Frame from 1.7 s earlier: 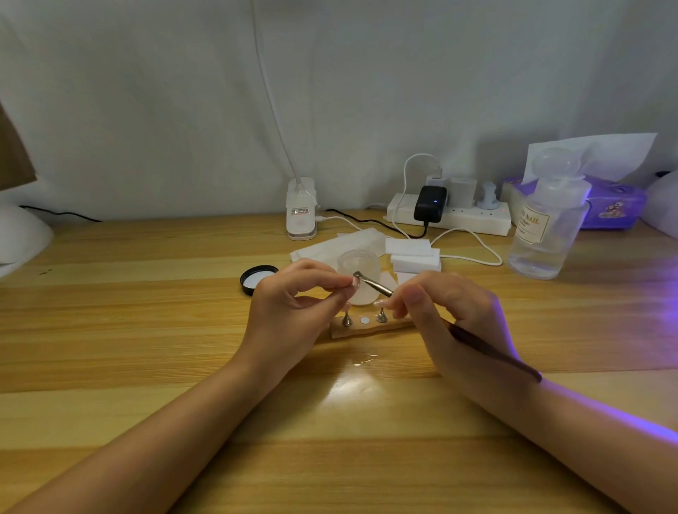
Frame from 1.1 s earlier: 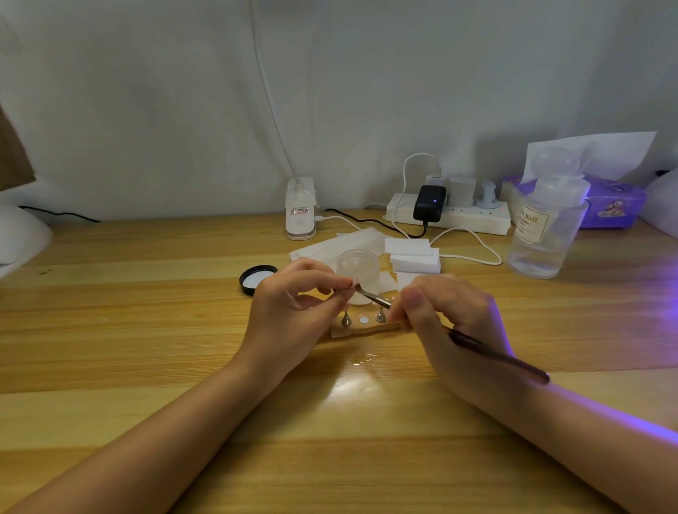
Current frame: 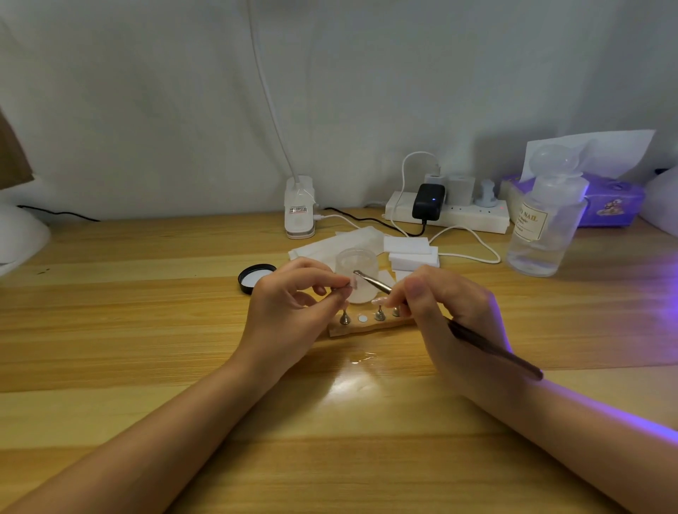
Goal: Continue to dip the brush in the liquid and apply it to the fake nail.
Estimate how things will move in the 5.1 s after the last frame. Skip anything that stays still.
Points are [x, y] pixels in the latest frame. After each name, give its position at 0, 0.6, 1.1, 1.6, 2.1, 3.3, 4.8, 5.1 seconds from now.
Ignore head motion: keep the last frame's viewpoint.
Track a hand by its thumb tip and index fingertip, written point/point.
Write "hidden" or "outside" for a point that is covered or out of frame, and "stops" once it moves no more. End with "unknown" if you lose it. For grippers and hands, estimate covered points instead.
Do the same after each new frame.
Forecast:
left hand: [354, 290]/[359, 277] [355, 289]/[360, 278] [353, 287]/[357, 275] [352, 286]/[356, 271] [352, 283]/[358, 270] [346, 279]/[358, 259] [345, 281]/[357, 255] [350, 283]/[362, 258]

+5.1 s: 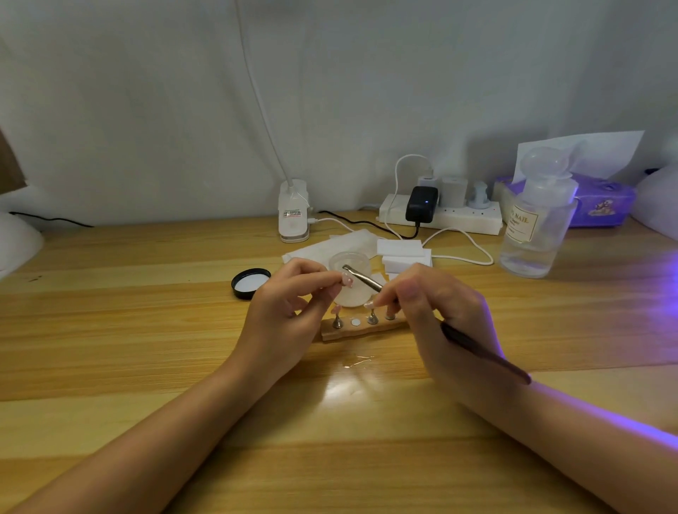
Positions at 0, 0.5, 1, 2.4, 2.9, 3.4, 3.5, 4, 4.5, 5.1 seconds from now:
brown-handled nail brush: [442, 327] [439, 327] [439, 327] [458, 327] [459, 327] [457, 327] [463, 316] [474, 290] [466, 289] [409, 310]
pink fake nail on metal peg: [346, 280] [344, 282] [344, 284] [343, 281] [338, 282] [338, 281] [338, 282] [357, 303] [361, 308] [357, 310]
left hand: [341, 287]/[353, 262] [341, 291]/[353, 266] [342, 291]/[352, 270] [341, 288]/[353, 272] [342, 291]/[349, 274] [342, 290]/[352, 270] [342, 289]/[350, 269] [362, 304]/[352, 275] [367, 318]/[353, 287] [366, 321]/[354, 293]
right hand: [402, 271]/[371, 298] [404, 272]/[370, 301] [405, 270]/[370, 304] [412, 272]/[382, 314] [418, 274]/[382, 319] [412, 272]/[382, 315] [420, 261]/[392, 305] [448, 242]/[413, 271] [442, 243]/[409, 255] [362, 315]/[367, 293]

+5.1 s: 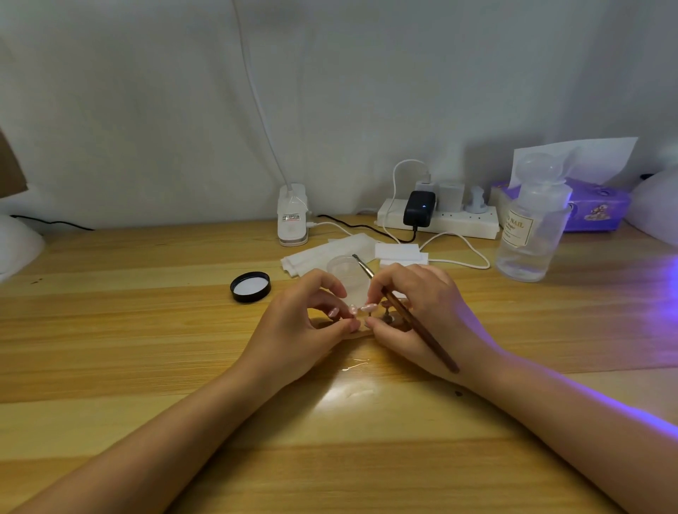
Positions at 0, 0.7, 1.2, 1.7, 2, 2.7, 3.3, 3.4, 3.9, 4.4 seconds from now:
brown-handled nail brush: [406, 314] [418, 311] [419, 318] [462, 258] [424, 213] [361, 229] [389, 214] [406, 211] [442, 211] [442, 309]
pink fake nail on metal peg: [370, 311] [378, 300] [363, 301] [327, 279] [320, 278] [319, 272] [320, 275] [321, 274] [326, 275] [336, 281]
left hand: [363, 325]/[351, 297] [377, 325]/[365, 286] [364, 313]/[373, 291] [333, 286]/[340, 266] [330, 282]/[329, 267] [327, 283]/[329, 263] [328, 286]/[329, 269] [329, 286]/[330, 269] [331, 289]/[335, 272] [338, 291]/[344, 270]
right hand: [359, 318]/[364, 296] [366, 305]/[378, 286] [356, 316]/[370, 288] [429, 227]/[398, 238] [376, 201]/[388, 215] [321, 232]/[345, 240] [354, 204]/[373, 220] [374, 195]/[391, 215] [419, 183]/[421, 206] [417, 258]/[376, 282]

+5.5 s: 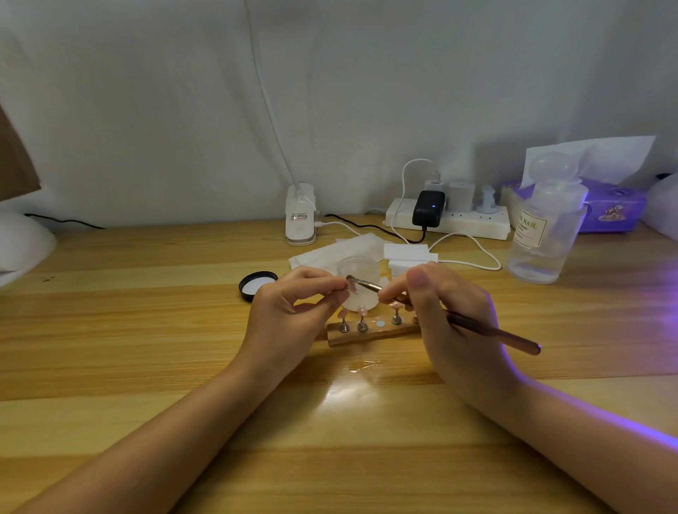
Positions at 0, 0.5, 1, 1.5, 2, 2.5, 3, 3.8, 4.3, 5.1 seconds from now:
brown-handled nail brush: [447, 315] [452, 310] [441, 334] [438, 332] [444, 331] [445, 330] [448, 333] [439, 332] [443, 334] [444, 327]
left hand: [346, 294]/[354, 274] [349, 296]/[353, 281] [352, 297]/[354, 285] stops
right hand: [415, 262]/[379, 291] [413, 269]/[400, 264] [404, 277]/[370, 302] [399, 280]/[371, 303] [405, 280]/[375, 309] [415, 273]/[378, 308] [416, 275]/[378, 316] [406, 276]/[373, 303] [409, 277]/[376, 308] [406, 276]/[379, 307]

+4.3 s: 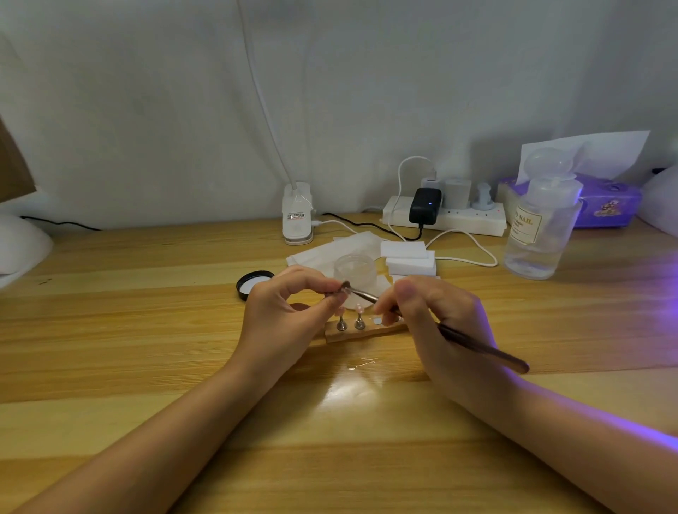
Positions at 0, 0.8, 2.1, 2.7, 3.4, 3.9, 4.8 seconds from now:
brown-handled nail brush: [439, 330] [440, 323] [446, 320] [445, 320] [455, 325] [443, 324] [458, 286]
pink fake nail on metal peg: [345, 288] [346, 287] [343, 286] [343, 282] [346, 281] [347, 283] [355, 276]
left hand: [350, 295]/[349, 286] [351, 293]/[350, 286] [350, 293]/[349, 282] [346, 290]/[353, 276] [346, 289]/[355, 268] [346, 291]/[354, 271] [367, 283]/[368, 272]
right hand: [404, 274]/[372, 305] [401, 273]/[374, 304] [411, 270]/[381, 303] [409, 271]/[380, 296] [414, 271]/[384, 306] [403, 272]/[378, 300] [420, 247]/[411, 256]

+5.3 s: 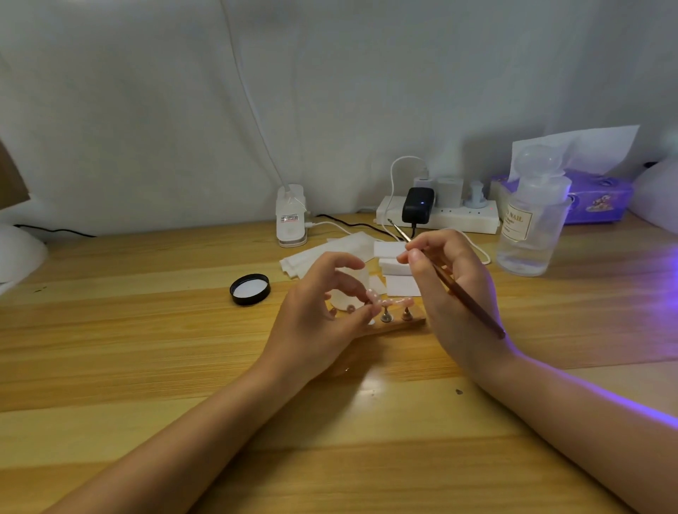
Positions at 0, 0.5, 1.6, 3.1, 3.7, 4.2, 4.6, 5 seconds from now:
brown-handled nail brush: [447, 280] [445, 280] [422, 299] [377, 218] [361, 234] [399, 211] [424, 219] [435, 263]
pink fake nail on metal peg: [386, 311] [386, 311] [389, 300] [305, 271] [314, 270] [319, 274] [320, 275] [329, 281]
left hand: [385, 310]/[372, 265] [384, 319]/[369, 278] [388, 328]/[374, 286] [317, 275]/[318, 262] [317, 279]/[325, 264] [325, 287]/[327, 270] [325, 289]/[329, 270] [330, 293]/[338, 271]
right hand: [412, 251]/[404, 247] [407, 246]/[403, 250] [380, 301]/[383, 285] [338, 231]/[354, 236] [329, 251]/[342, 249] [364, 216]/[376, 225] [390, 221]/[397, 226] [383, 255]/[376, 251]

